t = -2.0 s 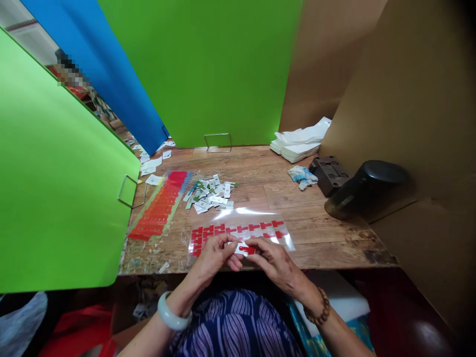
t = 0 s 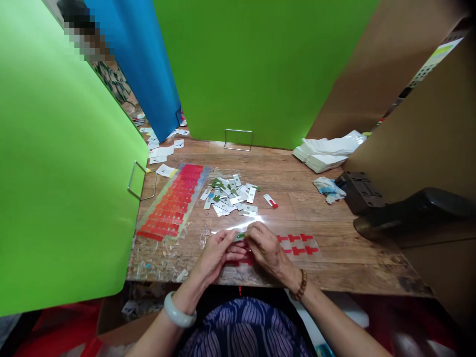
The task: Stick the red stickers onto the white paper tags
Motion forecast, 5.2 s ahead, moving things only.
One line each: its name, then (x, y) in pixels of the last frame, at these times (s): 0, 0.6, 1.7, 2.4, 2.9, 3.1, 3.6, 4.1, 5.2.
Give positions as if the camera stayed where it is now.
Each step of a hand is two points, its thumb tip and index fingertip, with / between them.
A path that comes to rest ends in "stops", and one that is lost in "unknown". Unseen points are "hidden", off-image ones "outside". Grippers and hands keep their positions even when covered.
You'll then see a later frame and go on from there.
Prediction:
white paper tag: (240, 236) (230, 234) (235, 226) (235, 226) (237, 229) (239, 236) (243, 245) stops
red sticker: hidden hidden hidden hidden (256, 240) (253, 244) stops
left hand: (237, 233)/(239, 237) (237, 235)/(233, 230) (241, 227)/(236, 222) (241, 227)/(237, 222) (241, 233)/(237, 224) (243, 245)/(240, 232) (250, 252)/(247, 240) (254, 252)/(250, 240) (255, 253)/(250, 240)
right hand: (251, 237)/(245, 245) (273, 232)/(273, 232) (257, 238)/(254, 237) (256, 239)/(256, 243) (261, 242)/(265, 243) (259, 243)/(264, 244) (256, 246)/(260, 249) (260, 247)/(261, 249) (260, 247)/(261, 249)

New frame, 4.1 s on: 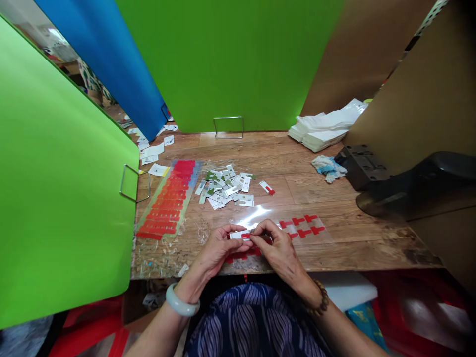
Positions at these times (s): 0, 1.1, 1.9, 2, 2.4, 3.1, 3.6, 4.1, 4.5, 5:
white paper tag: (240, 235) (240, 235) (238, 235) (237, 235) (237, 235) (237, 236) (237, 236) (238, 238) (237, 237) (244, 213)
left hand: (248, 242)/(245, 230) (249, 242)/(245, 230) (246, 236)/(241, 230) (245, 237)/(241, 230) (245, 237)/(240, 231) (245, 238)/(241, 232) (246, 239)/(241, 233) (248, 239)/(244, 233) (245, 238)/(242, 232) (239, 231)/(234, 223)
right hand: (255, 236)/(256, 238) (255, 236)/(255, 238) (252, 237)/(252, 240) (253, 236)/(252, 239) (254, 235)/(253, 238) (255, 235)/(253, 239) (254, 234)/(254, 230) (249, 232)/(249, 239) (247, 235)/(249, 237) (253, 216)/(254, 221)

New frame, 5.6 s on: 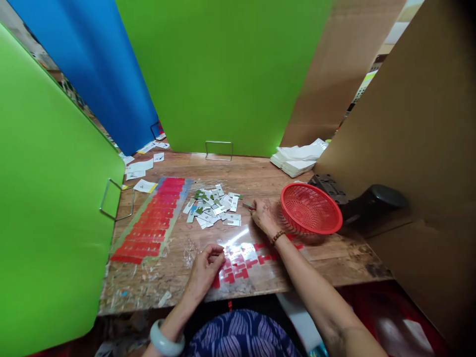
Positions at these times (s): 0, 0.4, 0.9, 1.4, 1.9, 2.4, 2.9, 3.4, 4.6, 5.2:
white paper tag: (248, 205) (287, 199) stops
white paper tag: hidden hidden hidden hidden hidden (233, 222) (225, 243) (219, 244) (225, 244) (225, 245)
red plastic basket: (310, 209) (310, 209) (297, 196) (284, 192) stops
left hand: (227, 255)/(224, 252) (221, 251)/(220, 249) (213, 250)/(216, 247) (224, 260)/(227, 250) (226, 264)/(228, 253) (221, 245)/(223, 242) (226, 250)/(222, 249) (224, 248)/(220, 246) (228, 245)/(223, 240) (228, 244)/(223, 241)
right hand: (253, 209)/(252, 212) (289, 203)/(290, 200) (290, 212)/(287, 215) (248, 241)/(244, 241) (238, 219)/(237, 219) (247, 226)/(244, 232) (248, 250)/(245, 253) (244, 257)/(241, 259) (244, 257)/(242, 260) (244, 261)/(244, 268)

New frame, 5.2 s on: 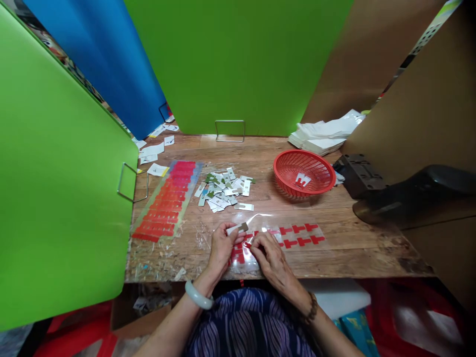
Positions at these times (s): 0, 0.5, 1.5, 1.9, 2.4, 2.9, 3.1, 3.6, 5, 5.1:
white paper tag: (237, 229) (237, 232) (242, 240) (241, 239) (239, 239) stops
left hand: (240, 229)/(235, 225) (239, 237)/(236, 228) (249, 245)/(245, 233) (251, 245)/(245, 234) (249, 241)/(243, 235) (247, 241)/(241, 234) (247, 240)/(241, 234) stops
right hand: (256, 247)/(256, 254) (260, 236)/(264, 240) (257, 241)/(258, 244) (256, 241)/(258, 244) (255, 243)/(257, 246) (258, 239)/(256, 241) (258, 238)/(256, 241) (256, 238)/(253, 240) (250, 232)/(249, 241) (250, 231)/(249, 240)

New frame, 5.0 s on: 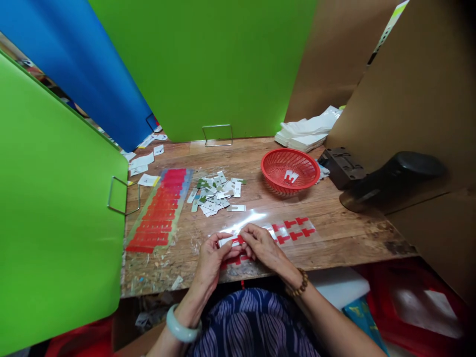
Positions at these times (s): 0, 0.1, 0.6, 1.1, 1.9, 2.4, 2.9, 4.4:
white paper tag: (229, 241) (229, 240) (274, 186) (289, 172) stops
white paper tag: (238, 207) (238, 207) (238, 207) (235, 208) (225, 226) (230, 234) (231, 236) (235, 241)
red sticker: (237, 241) (237, 240) (274, 192) hidden hidden hidden hidden hidden
left hand: (236, 240)/(231, 236) (236, 239)/(230, 234) (231, 232)/(228, 230) (232, 235)/(227, 233) (229, 227)/(225, 231) (232, 233)/(229, 237) (234, 236)/(231, 234) (238, 245)/(237, 236)
right hand: (241, 233)/(241, 241) (241, 231)/(241, 240) (274, 197)/(272, 200) (241, 209)/(239, 208) (242, 240)/(243, 241) (254, 255)/(250, 259) (252, 258)/(246, 258) (254, 242)/(256, 244)

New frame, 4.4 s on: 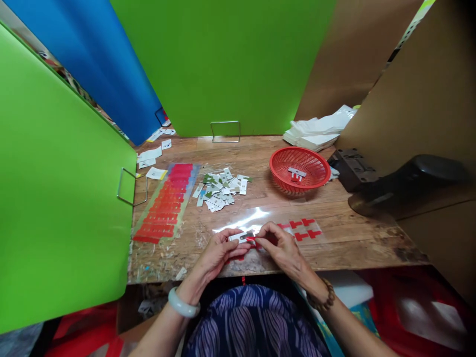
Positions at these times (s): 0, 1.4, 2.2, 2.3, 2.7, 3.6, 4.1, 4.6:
white paper tag: (240, 237) (243, 238) (242, 239) (242, 239) (240, 238) (242, 238) (295, 180) hidden
red sticker: (251, 241) (249, 240) (249, 240) (249, 240) (248, 238) (250, 239) (296, 187) hidden
left hand: (242, 241)/(242, 232) (247, 242)/(246, 235) (249, 242)/(244, 235) (249, 242)/(244, 235) (249, 242)/(243, 235) (250, 241)/(244, 235) (242, 230)/(238, 227) (238, 228)/(235, 228)
right hand: (259, 239)/(261, 241) (258, 240)/(258, 242) (258, 238)/(257, 241) (258, 237)/(256, 241) (256, 237)/(255, 239) (254, 230)/(252, 239) (292, 192)/(286, 197) (222, 182)/(222, 175)

